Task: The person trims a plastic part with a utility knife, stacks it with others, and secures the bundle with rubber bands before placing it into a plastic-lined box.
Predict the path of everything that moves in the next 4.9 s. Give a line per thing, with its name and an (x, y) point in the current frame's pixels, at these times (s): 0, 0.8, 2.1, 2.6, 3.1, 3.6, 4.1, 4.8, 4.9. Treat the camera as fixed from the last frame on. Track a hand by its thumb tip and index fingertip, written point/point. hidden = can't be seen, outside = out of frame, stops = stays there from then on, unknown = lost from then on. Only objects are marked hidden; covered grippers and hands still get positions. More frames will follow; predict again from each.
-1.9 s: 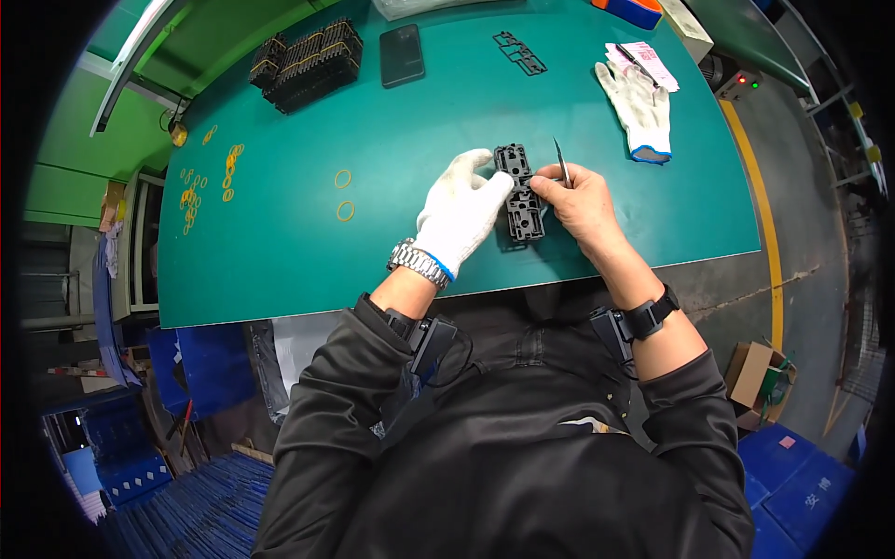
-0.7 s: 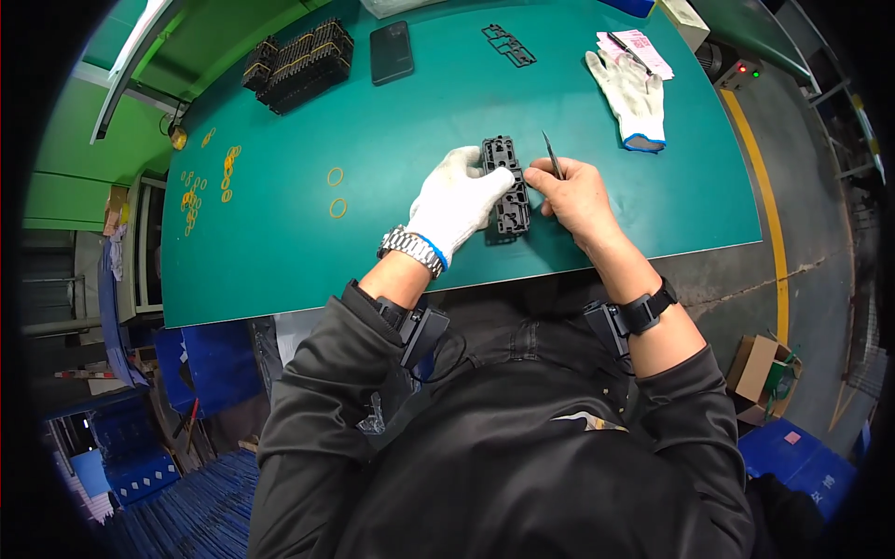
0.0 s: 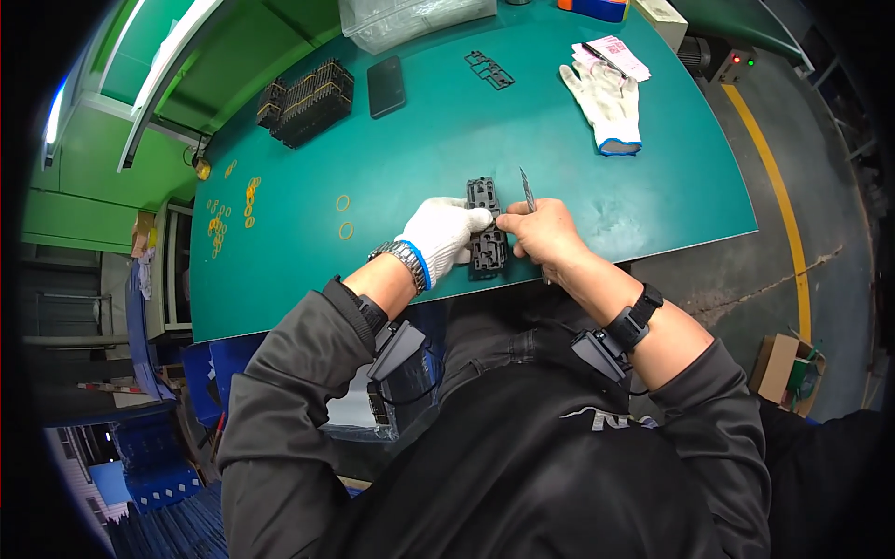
utility knife: (531, 205) (531, 212) (542, 143) stops
stack of black plastic parts: (485, 226) (491, 216) (355, 312) (341, 328) (358, 313) (417, 287) (421, 278) (453, 276) (436, 274)
yellow rubber band: (345, 231) (345, 231) (345, 231) (361, 229) (395, 261) (438, 266) (458, 251) (477, 247) (475, 257)
left hand: (487, 211)/(485, 217) (498, 205)/(495, 203) (339, 319)/(354, 291) (324, 334)/(342, 306) (337, 324)/(361, 284) (389, 292)/(426, 257) (393, 282)/(434, 257) (429, 272)/(462, 249) (409, 275)/(455, 248)
right hand: (498, 218)/(507, 214) (497, 223)/(498, 224) (389, 210)/(387, 201) (368, 216)/(375, 212) (403, 258)/(410, 245) (452, 255)/(463, 249) (468, 253)/(474, 248) (486, 248)/(493, 246) (491, 251)/(495, 250)

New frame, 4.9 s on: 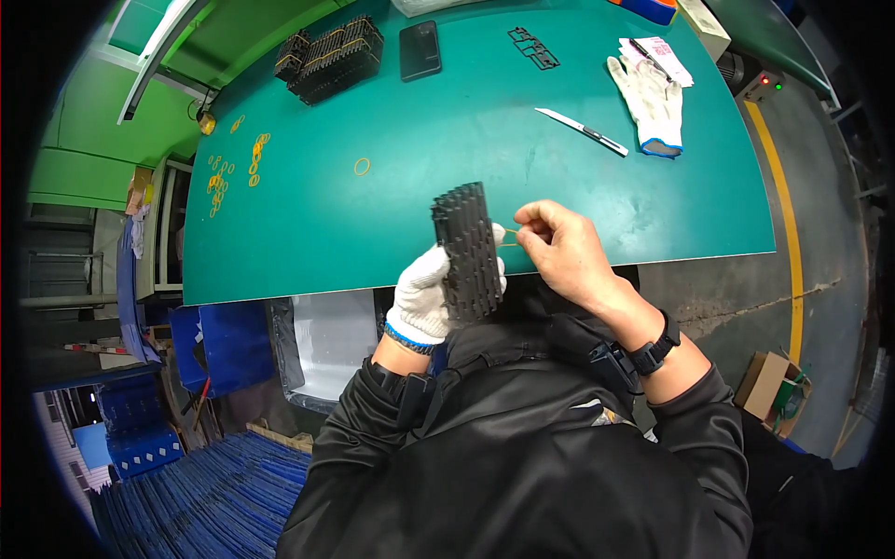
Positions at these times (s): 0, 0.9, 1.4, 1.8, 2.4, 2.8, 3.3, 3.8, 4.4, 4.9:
stack of black plastic parts: (467, 252) (487, 248) (504, 241) (480, 250) (368, 264) (372, 274) (364, 273) (413, 255) (432, 259) (422, 225)
yellow rubber band: (509, 238) (539, 226) (511, 237) (490, 235) (347, 248) (352, 261) (341, 260) (399, 239) (421, 242) (398, 201)
yellow rubber band: (361, 166) (361, 166) (361, 166) (361, 166) (361, 166) (375, 158) (384, 213) (432, 226) (458, 227) (497, 224)
left hand: (440, 250)/(489, 225) (495, 267)/(490, 231) (498, 271)/(493, 226) (478, 255)/(486, 229) (345, 263)/(357, 239) (347, 279)/(362, 256) (335, 281)/(354, 251) (380, 257)/(408, 230) (395, 264)/(432, 236) (388, 225)/(420, 207)
right hand: (524, 233)/(527, 233) (546, 244)/(525, 196) (522, 262)/(503, 205) (509, 241)/(506, 193) (396, 171)/(397, 162) (378, 157)/(385, 151) (379, 202)/(388, 198) (435, 227)/(442, 225) (476, 219)/(472, 221) (496, 217)/(472, 195)

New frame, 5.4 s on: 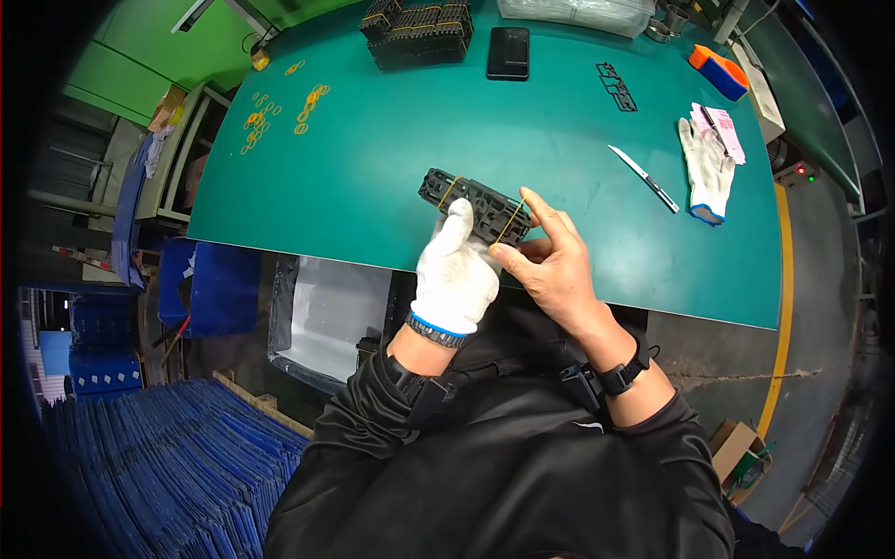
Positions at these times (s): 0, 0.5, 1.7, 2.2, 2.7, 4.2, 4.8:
stack of black plastic parts: (475, 207) (495, 213) (524, 229) (463, 132) (447, 137) hidden (475, 136)
banded bundle of black plastic parts: (379, 17) (379, 17) (379, 17) (379, 17) (380, 21) (420, 96) (464, 111)
yellow rubber band: (447, 191) (468, 197) (498, 225) (439, 125) (429, 124) hidden hidden
yellow rubber band: (509, 222) (527, 224) (551, 230) (486, 132) (461, 146) hidden hidden
left hand: (459, 204)/(476, 193) (470, 213)/(490, 201) (487, 201)/(483, 189) (437, 103)/(439, 109) (392, 15)/(354, 15) (400, 103)/(406, 97) (439, 126)/(442, 104)
right hand: (500, 251)/(522, 190) (500, 248)/(523, 196) (562, 218)/(551, 205) (579, 203)/(590, 177) (596, 213)/(593, 203) unknown

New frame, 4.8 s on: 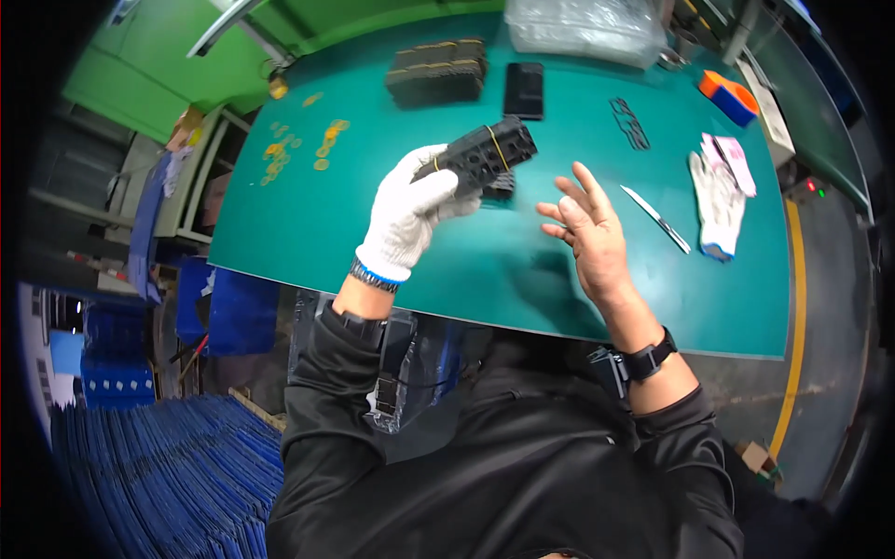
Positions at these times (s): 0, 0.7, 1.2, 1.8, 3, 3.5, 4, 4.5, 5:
banded bundle of black plastic parts: (477, 158) (624, 319) (619, 321) (612, 315) stops
left hand: (452, 177)/(455, 151) (596, 337)/(591, 287) (590, 337)/(589, 283) unknown
right hand: (561, 198)/(572, 173) (646, 343)/(658, 296) (643, 341)/(649, 297) (645, 334)/(646, 293) (653, 316)/(644, 290) (650, 317)/(643, 290) (648, 318)/(643, 290) (658, 311)/(647, 289) (649, 314)/(644, 287)

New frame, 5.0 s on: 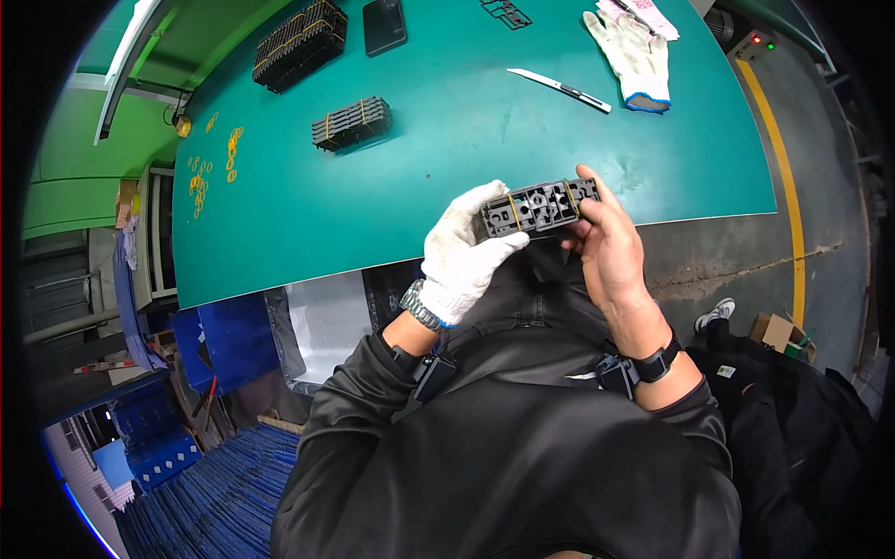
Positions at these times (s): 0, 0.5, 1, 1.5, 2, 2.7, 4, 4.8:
stack of black plastic parts: (351, 124) (351, 124) (351, 124) (351, 124) (351, 124) (357, 122) (363, 111) (290, 165)
banded bundle of black plastic parts: (540, 208) (540, 199) (540, 197) (533, 195) (551, 177) (572, 162) (599, 134) (592, 138)
left hand: (521, 239)/(496, 184) (478, 195)/(483, 169) (470, 186)/(480, 184) (460, 180)/(481, 168) (456, 177)/(464, 159) (372, 128)/(341, 115) (371, 117)/(367, 102) (250, 322)/(244, 321)
right hand: (588, 197)/(577, 171) (579, 190)/(564, 195) (610, 177)/(565, 210) (586, 191)/(557, 195) (597, 171)/(588, 151) (617, 150)/(607, 143) (638, 110)/(635, 130) (637, 124)/(629, 125)

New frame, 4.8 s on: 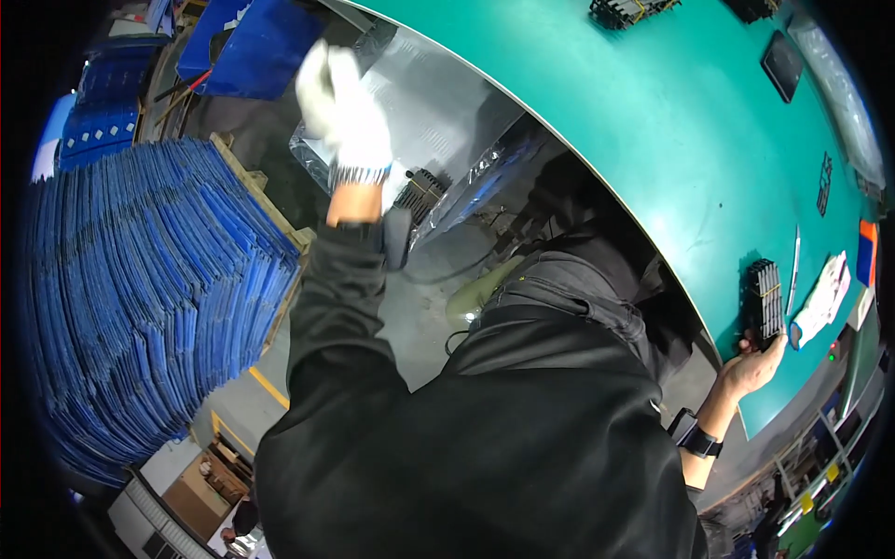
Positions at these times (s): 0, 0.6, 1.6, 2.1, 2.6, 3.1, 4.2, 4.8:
banded bundle of black plastic parts: (418, 196) (413, 195) (704, 312) (720, 327) (714, 320) (713, 320) (686, 359) (683, 362)
left hand: (367, 54)/(351, 44) (420, 200)/(401, 182) (677, 328)/(733, 283) (687, 332)/(719, 273) (677, 318)/(712, 264) (688, 323)/(716, 269) (663, 358)/(700, 324) (659, 356)/(696, 324)
right hand: (782, 337)/(775, 323) (773, 333)/(779, 324) (698, 338)/(715, 276) (717, 355)/(726, 302) (719, 348)/(727, 300) (717, 346)/(720, 301) (694, 342)/(696, 296) (694, 346)/(693, 302)

